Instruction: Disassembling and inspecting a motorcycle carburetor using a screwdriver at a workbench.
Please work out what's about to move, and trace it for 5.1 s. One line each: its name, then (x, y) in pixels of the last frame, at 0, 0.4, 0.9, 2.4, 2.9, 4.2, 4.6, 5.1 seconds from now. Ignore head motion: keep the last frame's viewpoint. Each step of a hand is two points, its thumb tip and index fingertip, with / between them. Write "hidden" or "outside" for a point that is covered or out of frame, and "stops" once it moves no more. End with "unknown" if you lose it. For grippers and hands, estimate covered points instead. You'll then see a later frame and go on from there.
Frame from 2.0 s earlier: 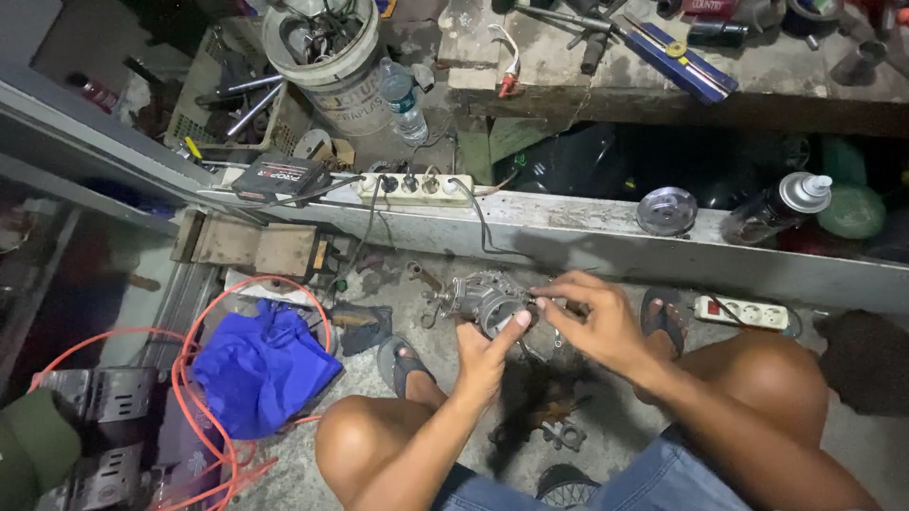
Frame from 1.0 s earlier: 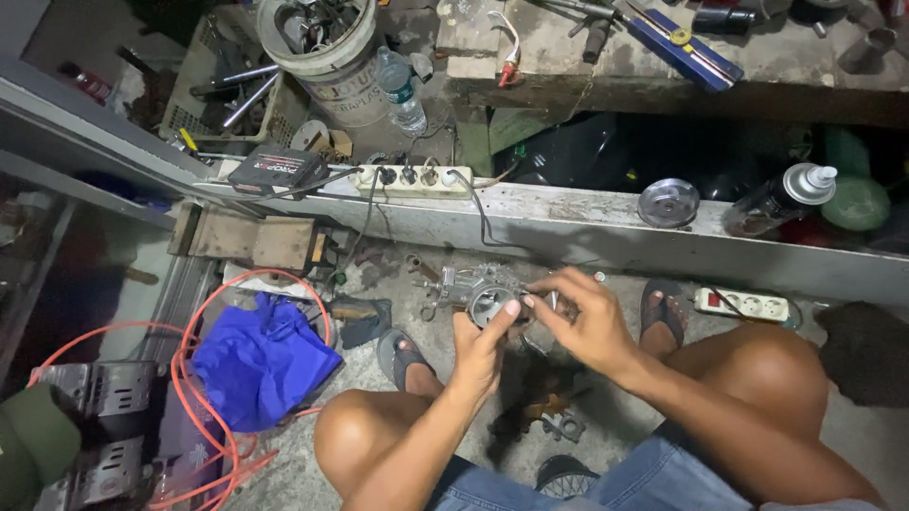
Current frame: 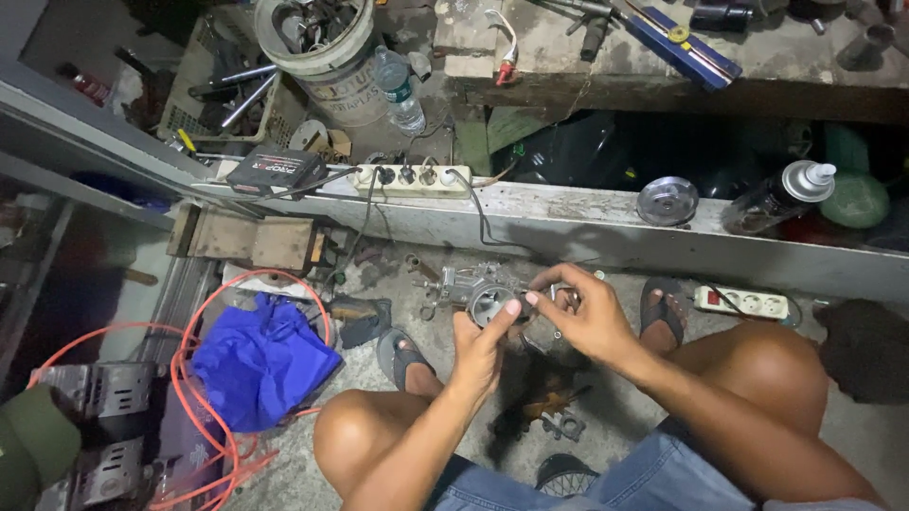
silver motorcycle carburetor: (486, 295) (485, 296) (479, 288) (501, 284) (491, 275) (492, 291) (475, 276) (470, 276)
small metal wrench: (551, 291) (548, 293) (543, 291) (544, 271) (543, 273) (530, 288) (542, 278) (555, 267)
left hand: (522, 294)/(515, 289) (522, 296)/(518, 294) (490, 291)/(495, 284) (481, 276)/(501, 276) (466, 271)/(491, 275) (478, 271)/(492, 286) (459, 268)/(449, 283) (430, 257)/(471, 276)
right hand: (537, 297)/(535, 285) (534, 298)/(529, 285) (569, 278)/(547, 279) (536, 261)/(536, 259) (544, 273)/(533, 260) (514, 282)/(510, 280) (513, 310)/(499, 272) (557, 279)/(559, 263)

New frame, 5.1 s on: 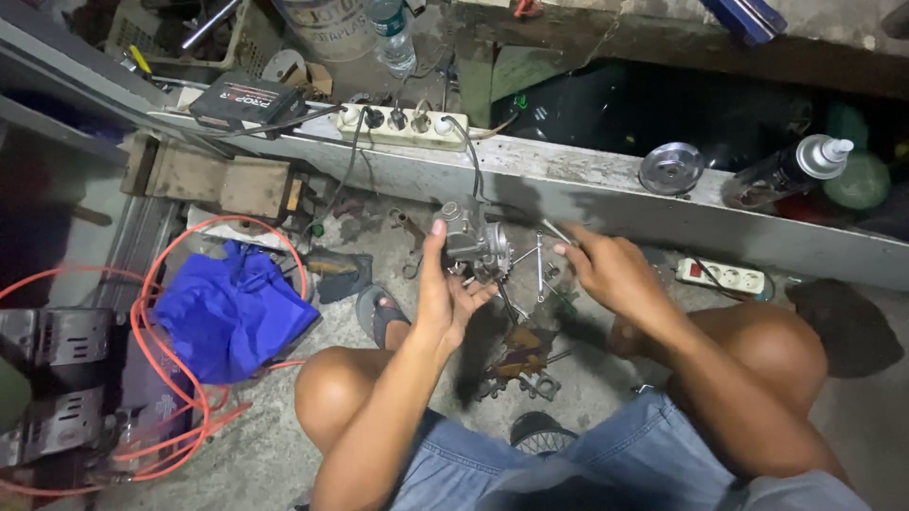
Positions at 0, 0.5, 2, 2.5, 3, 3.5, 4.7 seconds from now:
silver motorcycle carburetor: (470, 238) (463, 240) (527, 280) (527, 279) (525, 278) (536, 280) (531, 283)
green-handled screwdriver: hidden hidden (609, 208) (610, 206) (615, 203) (588, 227) (600, 225)
left hand: (429, 216)/(469, 239) (426, 220)/(465, 250) (520, 250)/(515, 274) (519, 252)/(514, 275) (518, 249)/(513, 277) (533, 272)/(513, 288) (527, 267)/(512, 290)
right hand: (561, 248)/(562, 230) (584, 245)/(582, 230) (612, 201)/(628, 175) (611, 201)/(626, 174) (621, 198)/(634, 169) (586, 211)/(597, 175) (585, 216)/(612, 169)

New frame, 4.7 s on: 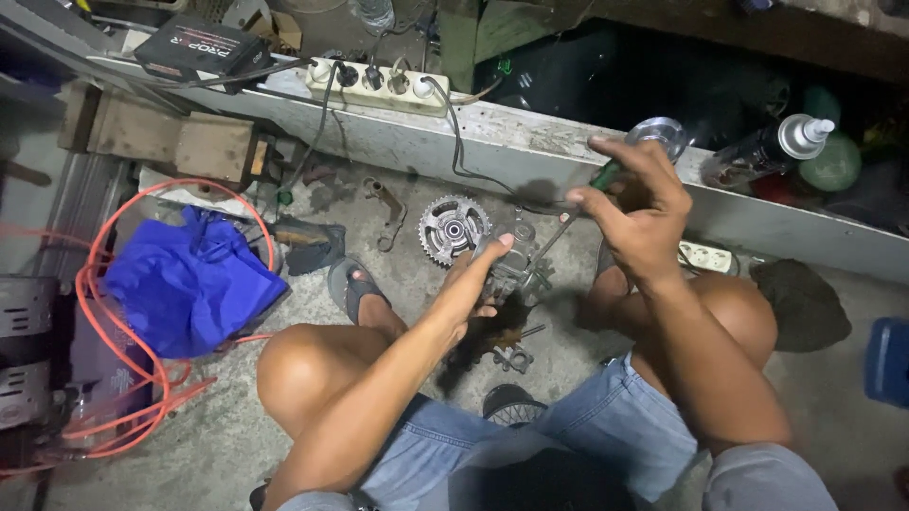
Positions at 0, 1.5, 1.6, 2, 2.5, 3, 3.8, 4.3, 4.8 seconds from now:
silver motorcycle carburetor: (511, 255) (504, 241) (498, 236) (491, 230) (487, 222) (489, 198) (468, 200) (486, 205) (485, 215)
green-handled screwdriver: (587, 196) (562, 205) (564, 202) (585, 193) (559, 226) (561, 227) (627, 202) (593, 223) (589, 218)
left hand: (509, 239)/(491, 263) (499, 232)/(471, 240) (493, 229)/(468, 239) (491, 225)/(460, 233) (527, 248)/(459, 203) (514, 224)/(399, 170) (456, 204)/(449, 179) (480, 218)/(461, 178) (459, 220)/(459, 195)
right hand: (571, 186)/(602, 136) (543, 216)/(563, 164) (544, 213)/(565, 164) (561, 198)/(618, 127) (513, 239)/(522, 192) (524, 226)/(528, 193) (626, 202)/(599, 201) (568, 230)/(558, 221) (552, 222)/(551, 221)

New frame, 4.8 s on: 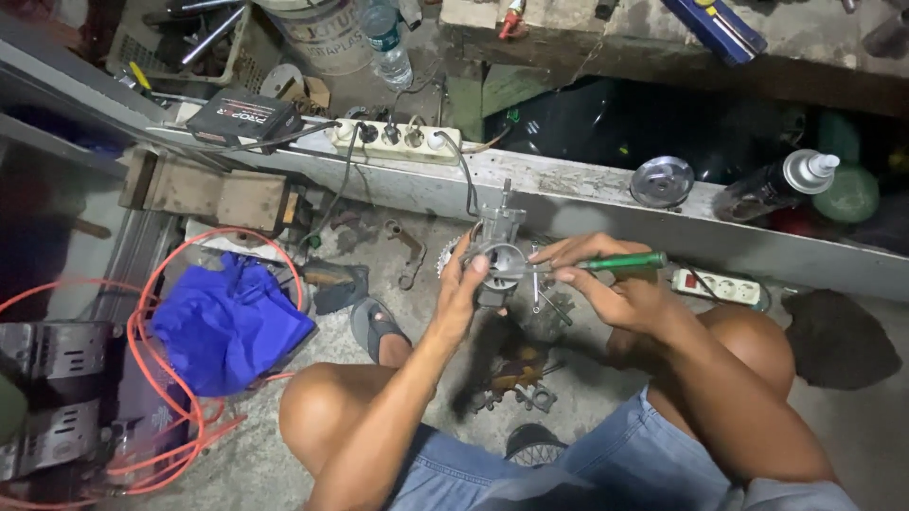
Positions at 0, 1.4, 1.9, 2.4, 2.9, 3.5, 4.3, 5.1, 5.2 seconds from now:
silver motorcycle carburetor: (498, 255) (504, 254) (502, 245) (462, 251) (453, 246) (459, 228) (473, 220) stops
green-handled screwdriver: (589, 264) (567, 261) (596, 286) (580, 278) (564, 234) hidden hidden hidden hidden
green-handled screwdriver: (557, 309) (557, 309) (557, 309) (557, 309) hidden hidden hidden (539, 237) (548, 236)
left hand: (473, 262)/(474, 237) (501, 277)/(480, 238) (522, 273)/(479, 226) (504, 270)/(440, 238) (440, 248)/(417, 237) (442, 230)/(430, 210) (451, 226)/(447, 210) (496, 222)/(452, 203) (501, 228)/(451, 201)
right hand: (553, 268)/(553, 266) (542, 270)/(545, 265) (553, 281)/(552, 284) (537, 270)/(542, 269) (548, 232)/(549, 222) (543, 319)/(553, 309) (542, 335)/(556, 318) (549, 231)/(547, 238) (558, 238)/(554, 239)

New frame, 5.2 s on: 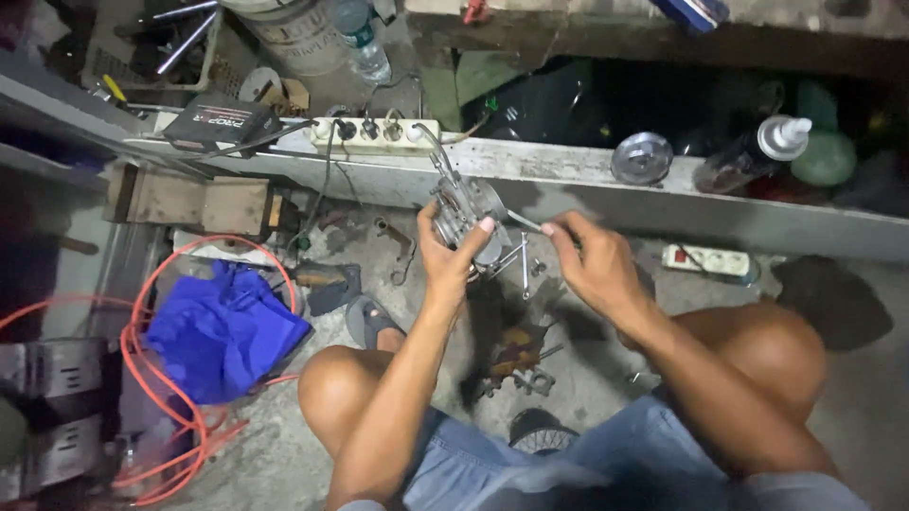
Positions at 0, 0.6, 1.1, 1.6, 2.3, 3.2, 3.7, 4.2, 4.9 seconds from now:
silver motorcycle carburetor: (469, 216) (477, 227) (467, 228) (450, 229) (453, 237) (459, 231) (459, 238) stops
green-handled screwdriver: (540, 229) (550, 256) (547, 261) (537, 268) (533, 273) (545, 279) (560, 286) (540, 273) (548, 276)
left hand: (492, 224)/(442, 201) (475, 241)/(445, 216) (483, 238)/(423, 197) (481, 253)/(414, 213) (493, 256)/(403, 205) (491, 254)/(414, 211) (495, 257)/(421, 213) (491, 254)/(423, 220) (488, 261)/(414, 220)
right hand: (550, 229)/(547, 230) (541, 255)/(527, 238) (542, 264)/(531, 252) (527, 266)/(517, 256) (535, 275)/(517, 259) (549, 284)/(529, 277) (563, 277)/(542, 273) (543, 292)/(538, 267) (555, 286)/(550, 280)

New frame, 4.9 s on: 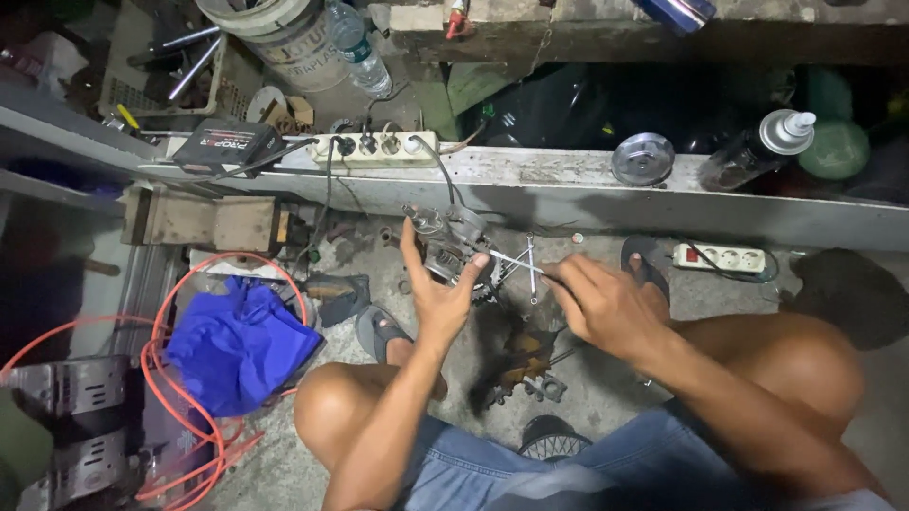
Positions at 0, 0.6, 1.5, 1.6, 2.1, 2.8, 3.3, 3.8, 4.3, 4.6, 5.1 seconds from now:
silver motorcycle carburetor: (450, 240) (441, 240) (440, 248) (439, 246) (435, 248) (501, 262) (497, 262) (537, 294) (528, 294) (533, 299) (517, 276)
green-handled screwdriver: (543, 274) (541, 279) (544, 276) (543, 280) (539, 284) (532, 347) (537, 351) (497, 357) (477, 345) (454, 353) (474, 363)
left hand: (483, 260)/(407, 220) (477, 257)/(397, 225) (477, 268)/(395, 240) (473, 269)/(392, 242) (477, 266)/(391, 232) (507, 274)/(487, 236) (495, 275)/(488, 241) (522, 286)/(538, 260) (509, 279)/(530, 262) (500, 272)/(524, 260) (491, 266)/(524, 261)
right hand: (550, 283)/(544, 277) (539, 287)/(535, 266) (548, 277)/(542, 278) (543, 286)/(543, 280) (549, 292)/(544, 280) (530, 361)/(518, 344) (509, 384)/(508, 379) (492, 406)/(458, 396) (455, 402)/(443, 399) (445, 390)/(420, 390) (465, 394)/(445, 388)

